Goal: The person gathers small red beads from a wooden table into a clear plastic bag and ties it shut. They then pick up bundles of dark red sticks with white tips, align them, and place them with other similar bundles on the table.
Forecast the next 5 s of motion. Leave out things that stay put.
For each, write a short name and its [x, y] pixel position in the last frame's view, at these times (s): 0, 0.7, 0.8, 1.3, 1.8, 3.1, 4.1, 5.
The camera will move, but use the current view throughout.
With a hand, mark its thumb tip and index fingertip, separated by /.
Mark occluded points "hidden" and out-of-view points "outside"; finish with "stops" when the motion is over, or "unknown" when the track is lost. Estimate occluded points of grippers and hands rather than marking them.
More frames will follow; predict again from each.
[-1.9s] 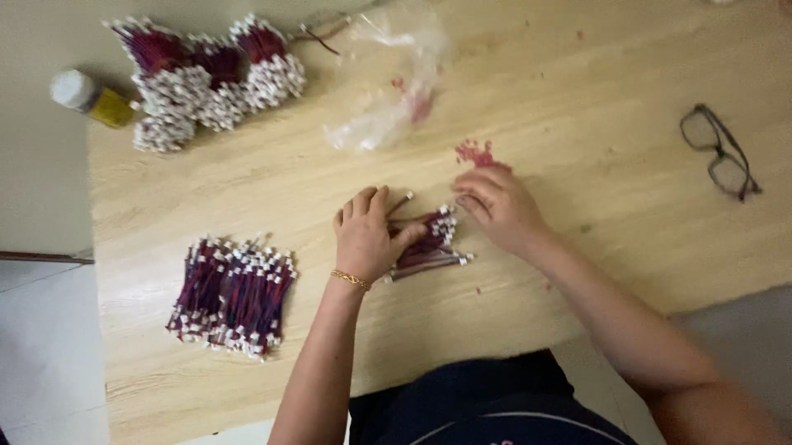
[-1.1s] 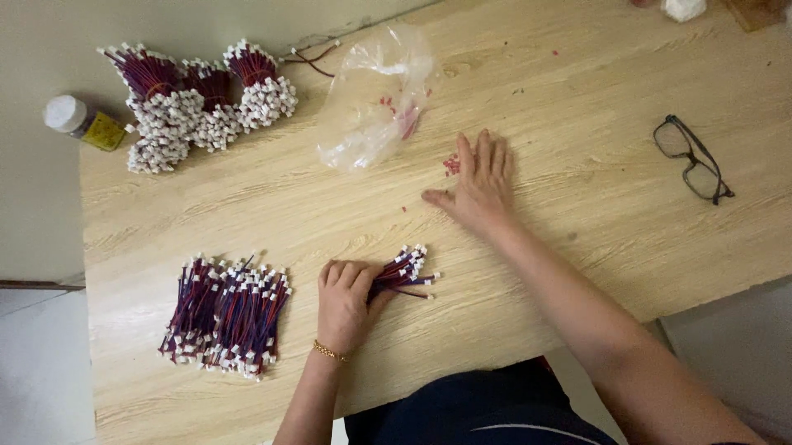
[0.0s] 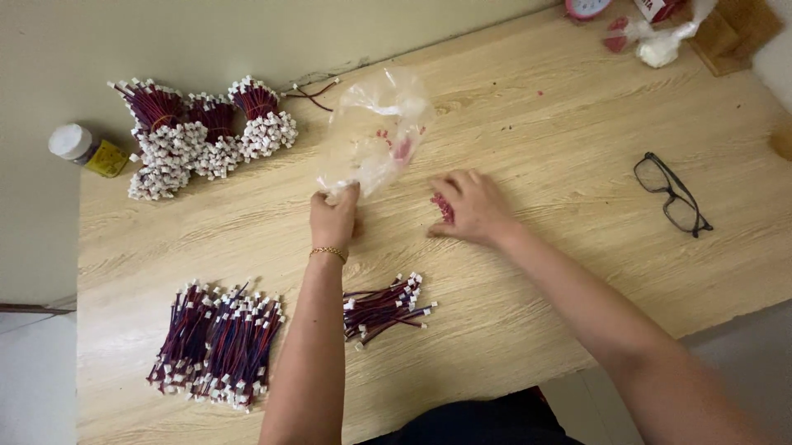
clear plastic bag: [375, 133] [396, 140] [394, 139] [385, 148] [388, 145] [395, 129] [387, 135] [368, 121]
pile of small red beads: [443, 208] [445, 201] [446, 199] [448, 192] [448, 192] [448, 192] [448, 192] [463, 199]
left hand: [363, 183]/[334, 191] [364, 182]/[345, 173] [367, 183]/[346, 171] [375, 196]/[355, 184] [370, 178]/[351, 174] [376, 182]/[360, 181] [370, 178]/[355, 173] [345, 170]/[336, 163]
right hand: [422, 235]/[429, 183] [427, 186]/[442, 191] [431, 186]/[439, 194] [387, 130]/[398, 142] [401, 121]/[403, 131] [458, 217]/[460, 221] [440, 135]/[446, 121] [427, 217]/[425, 196]

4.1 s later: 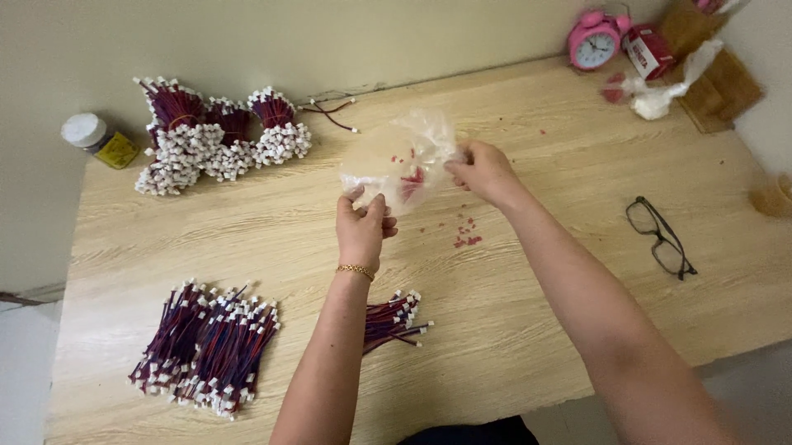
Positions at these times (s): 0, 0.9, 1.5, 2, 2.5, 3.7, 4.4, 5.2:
clear plastic bag: [401, 158] [385, 144] [395, 148] [395, 150] [398, 150] stops
left hand: [381, 197]/[365, 192] [357, 188]/[349, 180] [368, 195]/[357, 187] [370, 197]/[360, 191] [374, 199]/[365, 193] [378, 199]/[369, 190] stops
right hand: [450, 163]/[457, 151] [430, 240]/[430, 219] [470, 209]/[473, 188] [511, 239]/[502, 217] [460, 238]/[466, 223] [439, 147]/[437, 142] [473, 234]/[468, 228] [473, 217]/[476, 220]

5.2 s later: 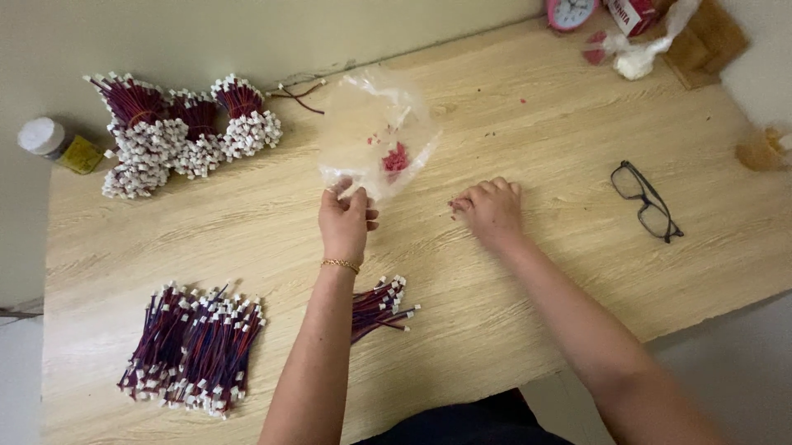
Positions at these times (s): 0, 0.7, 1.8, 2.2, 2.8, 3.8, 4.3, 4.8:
clear plastic bag: [377, 136] [378, 136] [383, 138] [381, 142] [384, 136] [387, 140] [379, 140] [395, 139]
pile of small red beads: [454, 209] [454, 204] [397, 163] [396, 161] [397, 160] [399, 161] stops
left hand: [362, 188]/[352, 182] [360, 190]/[350, 184] [367, 192]/[357, 186] [360, 193]/[350, 185] [367, 191]/[356, 184] [371, 193]/[361, 187] [373, 194]/[365, 188] [379, 193]/[370, 186]
right hand: [457, 199]/[461, 201] [448, 156]/[450, 153] [430, 140]/[429, 142] [444, 185]/[436, 177] [465, 202]/[466, 194] [452, 186]/[458, 191] [402, 151]/[412, 138] [449, 155]/[452, 153]

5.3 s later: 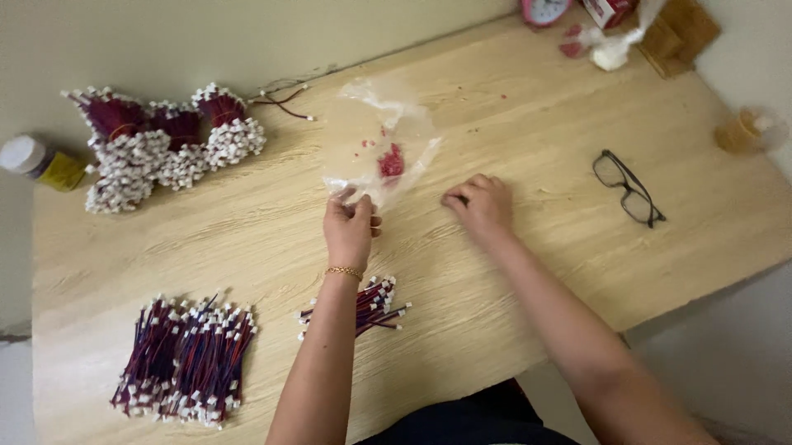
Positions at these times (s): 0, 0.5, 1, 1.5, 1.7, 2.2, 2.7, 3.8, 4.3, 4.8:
clear plastic bag: [380, 142] [382, 141] [382, 139] [384, 140] [383, 140] [381, 139] [376, 145] [358, 168] [401, 155] [389, 194]
pile of small red beads: [391, 163] [395, 161] [395, 159] [396, 160] [395, 161] [397, 160] [394, 163] hidden hidden [400, 229]
left hand: [367, 196]/[356, 191] [370, 197]/[358, 193] [368, 194]/[357, 190] [371, 195]/[362, 191] [369, 196]/[359, 190] [372, 196]/[362, 190] [366, 199]/[356, 193] [402, 195]/[365, 142] [415, 234]/[345, 158] [399, 199]/[393, 197]
right hand: [444, 201]/[447, 196] [417, 152]/[425, 154] [481, 224]/[482, 211] [453, 190]/[456, 189] [449, 200]/[453, 196] [424, 151]/[430, 151] [420, 123]/[431, 97] [321, 173]/[320, 161] [390, 51]/[392, 81] [387, 82]/[376, 113]

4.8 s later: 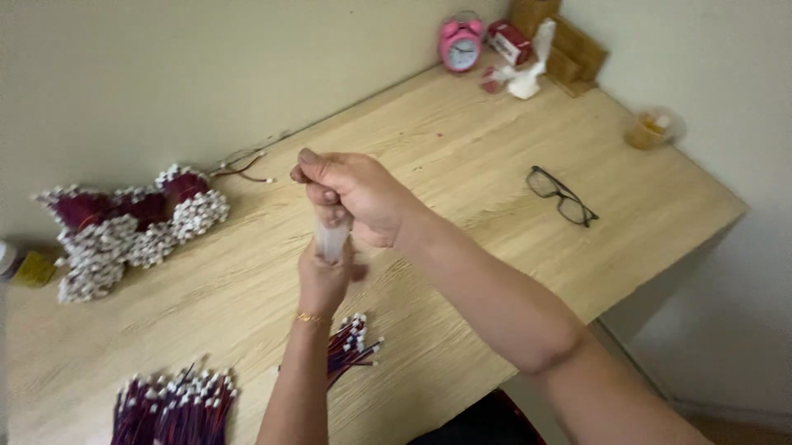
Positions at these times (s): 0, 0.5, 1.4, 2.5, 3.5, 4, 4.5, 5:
clear plastic bag: [334, 241] [364, 211] [359, 262] [349, 249] [379, 255] [353, 222] [349, 198] [365, 187]
pile of small red beads: [358, 271] [363, 271] [374, 272] hidden hidden [357, 216] [360, 185] [393, 185]
small knotted bags of red and white parts: [517, 79] [517, 79] [517, 79] [517, 79] [517, 79] [517, 79] [489, 64] [479, 107]
left hand: [352, 243]/[347, 242] [351, 249]/[335, 250] [365, 264]/[349, 246] [350, 238]/[356, 237] [381, 253]/[365, 220] [321, 211]/[328, 198] [320, 193]/[305, 191] [330, 169]/[337, 149]
right hand: [301, 150]/[298, 175] [394, 139]/[390, 159] [351, 227]/[379, 241] [361, 257]/[364, 220] [392, 265]/[392, 257] [458, 142]/[464, 128] [471, 72]/[487, 72] [483, 119]/[476, 63]

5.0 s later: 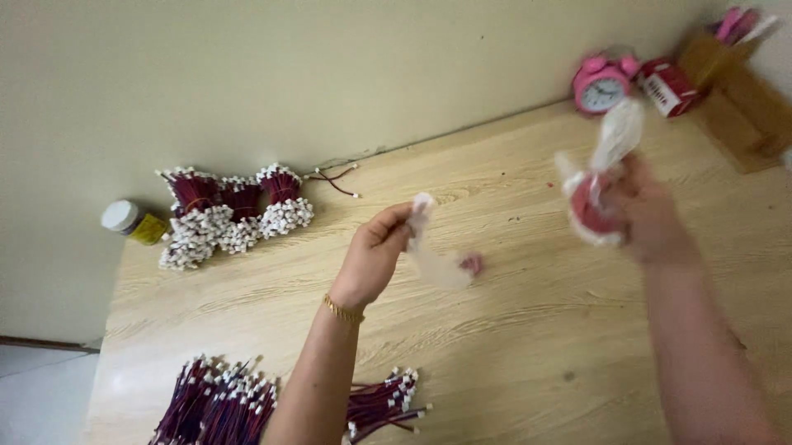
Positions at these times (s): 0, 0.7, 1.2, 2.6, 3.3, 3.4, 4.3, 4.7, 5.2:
clear plastic bag: [439, 257] [416, 308] [379, 344] [423, 302] [428, 327] [431, 316] [463, 338] [442, 289] [429, 326]
pile of small red beads: [471, 265] [447, 351] [378, 392] [429, 329] [441, 331] [443, 331] [482, 364] hidden hidden
small knotted bags of red and white parts: [596, 198] [494, 288] [443, 307] [559, 332] [445, 315] [479, 296] [459, 310] [444, 301] [425, 346]
left hand: [407, 230]/[420, 209] [371, 265]/[387, 252] [395, 270]/[404, 259] [379, 257]/[390, 271] [396, 256]/[414, 268] [399, 257]/[414, 270] [418, 271]/[430, 275] [391, 269]/[384, 288] [386, 297]/[389, 288]
right hand: [599, 214]/[607, 145] [476, 276]/[482, 246] [427, 308]/[425, 283] [550, 344]/[529, 282] [435, 310]/[444, 297] [477, 285]/[489, 273] [457, 314]/[446, 279] [485, 290]/[525, 235] [482, 259]/[494, 253]

